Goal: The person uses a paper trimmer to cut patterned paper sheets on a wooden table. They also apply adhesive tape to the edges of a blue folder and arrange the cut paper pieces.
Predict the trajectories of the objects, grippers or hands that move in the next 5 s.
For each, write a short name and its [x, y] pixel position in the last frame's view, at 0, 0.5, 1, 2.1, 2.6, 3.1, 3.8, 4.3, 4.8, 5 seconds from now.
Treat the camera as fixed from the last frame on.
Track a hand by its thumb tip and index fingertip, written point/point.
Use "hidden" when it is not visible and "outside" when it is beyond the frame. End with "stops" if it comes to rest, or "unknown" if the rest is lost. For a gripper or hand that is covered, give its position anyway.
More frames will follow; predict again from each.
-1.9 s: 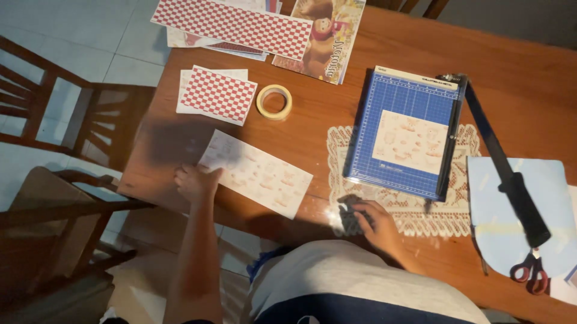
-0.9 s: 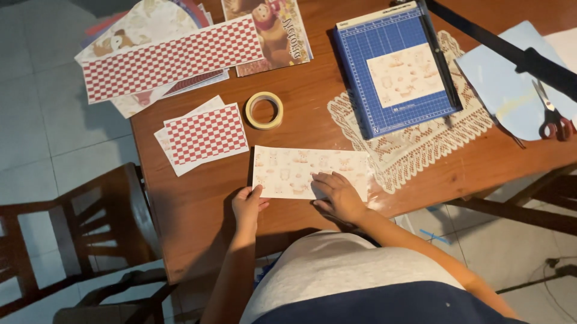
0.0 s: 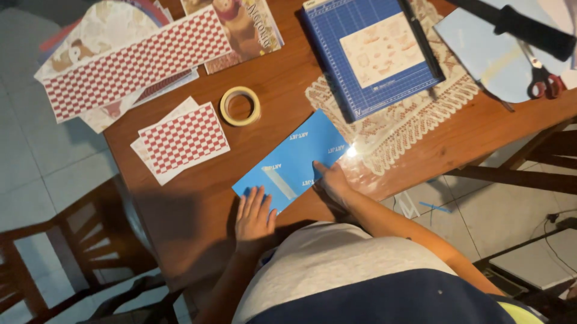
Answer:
long patterned paper strip with blue back: [290, 163] [286, 157] [272, 168] [267, 178] stops
roll of masking tape: [240, 106] [240, 106] [240, 106] [292, 150] [308, 153] [313, 153] [308, 153] [310, 153] [315, 177] [296, 163]
left hand: [276, 209]/[270, 196] [281, 197]/[279, 180] [263, 185]/[253, 171] [316, 181]/[308, 172] [326, 185]/[332, 183] [334, 185]/[339, 184] [329, 183]/[330, 181] [332, 183]/[324, 173] [319, 191]/[321, 187] [310, 176]/[302, 174]
right hand: [317, 167]/[316, 166] [292, 200]/[291, 188] [283, 204]/[269, 196] [322, 185]/[321, 177] [354, 195]/[349, 192] [369, 203]/[357, 192] [355, 199]/[348, 189] [340, 182]/[349, 178] [332, 161]/[334, 160] [336, 164]/[340, 164]

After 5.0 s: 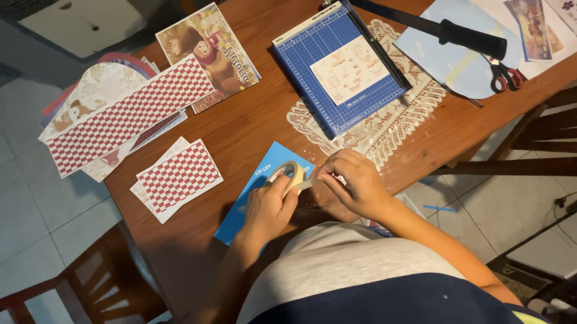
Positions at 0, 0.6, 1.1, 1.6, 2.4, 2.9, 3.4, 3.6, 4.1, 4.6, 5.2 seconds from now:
roll of masking tape: [285, 181] [272, 172] [263, 163] [228, 142] [227, 135] stops
strip of masking tape: [305, 184] [303, 185] [296, 183] [351, 149] [322, 149] [294, 151] [292, 151] [292, 150] [291, 151] [292, 151] [296, 153]
left hand: [297, 191]/[291, 191] [281, 185]/[280, 176] [273, 180]/[271, 168] [242, 147]/[235, 134] [301, 151]/[296, 149] [275, 144]/[273, 146] [277, 142]/[272, 146] [278, 142]/[273, 145] [278, 143]/[273, 146] [279, 144]/[274, 147] [290, 158]/[290, 149]
right hand: [316, 175]/[321, 175] [324, 182]/[328, 185] [316, 185]/[320, 186] [381, 148]/[383, 149] [344, 160]/[350, 157] [309, 154]/[312, 157] [304, 156]/[308, 157] [304, 157]/[308, 158] [303, 158]/[307, 159] [303, 158]/[307, 159] [308, 173]/[298, 159]

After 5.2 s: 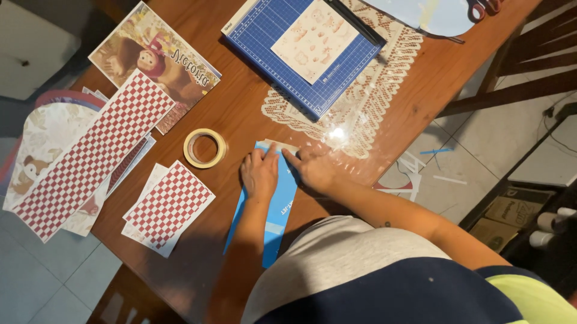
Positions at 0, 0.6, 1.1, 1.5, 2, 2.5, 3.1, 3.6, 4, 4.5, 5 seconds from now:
long patterned paper strip with blue back: [262, 203] [262, 203] [262, 203] [262, 203] [262, 203] [262, 203] [259, 199] [251, 212] [241, 213] stops
strip of masking tape: [281, 147] [281, 147] [281, 147] [281, 147] [281, 147] [281, 147] [285, 158] [288, 167] [285, 172] stops
left hand: [277, 155]/[274, 146] [289, 199]/[263, 175] [294, 206]/[269, 185] [294, 202]/[276, 186] [294, 201]/[277, 187] [296, 202]/[277, 189] [232, 229]/[229, 227] [229, 211]/[226, 204] [226, 212]/[215, 202] [236, 204]/[223, 194] [327, 135]/[313, 103]
right hand: [300, 165]/[285, 153] [310, 167]/[308, 148] [301, 156]/[306, 147] [298, 163]/[305, 152] [293, 156]/[301, 155] [296, 157]/[299, 150] [295, 129]/[292, 119] [325, 159]/[325, 156] [293, 112]/[308, 66] [306, 89]/[316, 57] [309, 75]/[303, 68]

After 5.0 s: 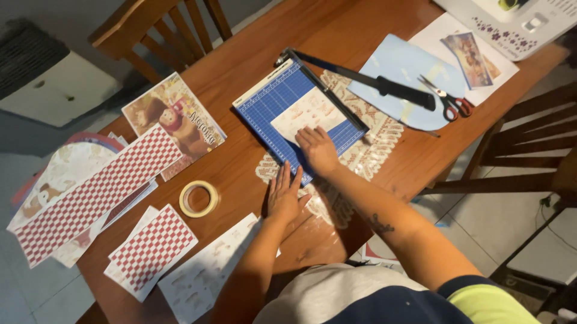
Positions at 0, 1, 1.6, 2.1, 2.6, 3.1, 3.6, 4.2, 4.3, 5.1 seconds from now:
short cream patterned paper sheet: [308, 117] [279, 190] [292, 188] [312, 196] [297, 203] stops
left hand: [309, 197]/[300, 167] [225, 211]/[261, 198] [275, 211]/[280, 213] [263, 248]/[254, 227] [263, 238]/[259, 228] [265, 240]/[257, 227] [266, 241]/[256, 227] [265, 241]/[261, 226] stops
right hand: [300, 143]/[295, 137] [313, 197]/[313, 199] [296, 216]/[297, 222] [308, 225]/[313, 221] [299, 229]/[303, 226] stops

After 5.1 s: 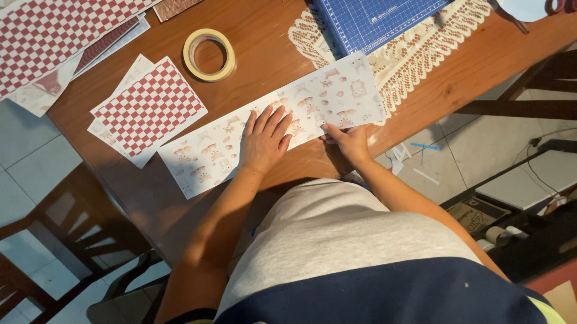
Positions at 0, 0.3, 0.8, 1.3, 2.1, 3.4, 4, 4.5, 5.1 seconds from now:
left hand: [292, 134]/[293, 115] [292, 134]/[293, 115] [293, 135]/[294, 116] [294, 135]/[294, 117] [294, 134]/[294, 116] [294, 134]/[294, 116] [297, 135]/[294, 115] [298, 134]/[293, 115] [305, 136]/[293, 114]
right hand: [325, 128]/[329, 128] [325, 127]/[329, 128] [325, 127]/[330, 128] [325, 127]/[330, 128] [325, 127]/[330, 128] [325, 127]/[328, 129] [324, 126]/[329, 129] [325, 127]/[329, 130] [310, 154]/[315, 150]

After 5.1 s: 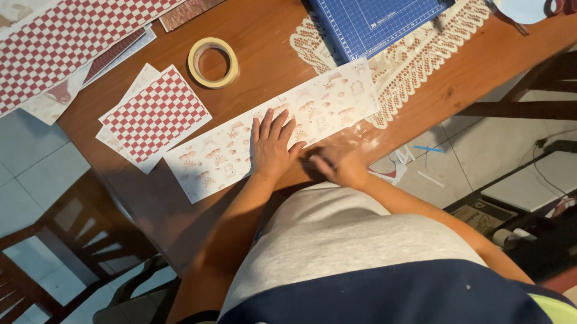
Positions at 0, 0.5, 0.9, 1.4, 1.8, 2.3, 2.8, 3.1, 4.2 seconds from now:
long patterned paper strip with blue back: [233, 149] [233, 149] [233, 149] [233, 149] [233, 149] [233, 153] [231, 156] [234, 154] outside
short cream patterned paper sheet: [330, 102] [330, 102] [330, 102] [330, 102] [330, 102] [327, 101] [329, 105] [327, 100] outside
left hand: [306, 141]/[294, 120] [295, 126]/[293, 105] [294, 119]/[285, 93] [284, 118]/[289, 97] [284, 117]/[281, 91] [211, 171]/[196, 149] [217, 158]/[206, 142] [271, 126]/[261, 96] [40, 59]/[44, 56]
right hand: [311, 158]/[316, 154] [308, 155]/[298, 142] [306, 151]/[295, 137] [300, 134]/[290, 116] [316, 160]/[305, 145] [321, 159]/[306, 147] [358, 119]/[386, 94] [365, 101]/[370, 95] [363, 114]/[360, 106]

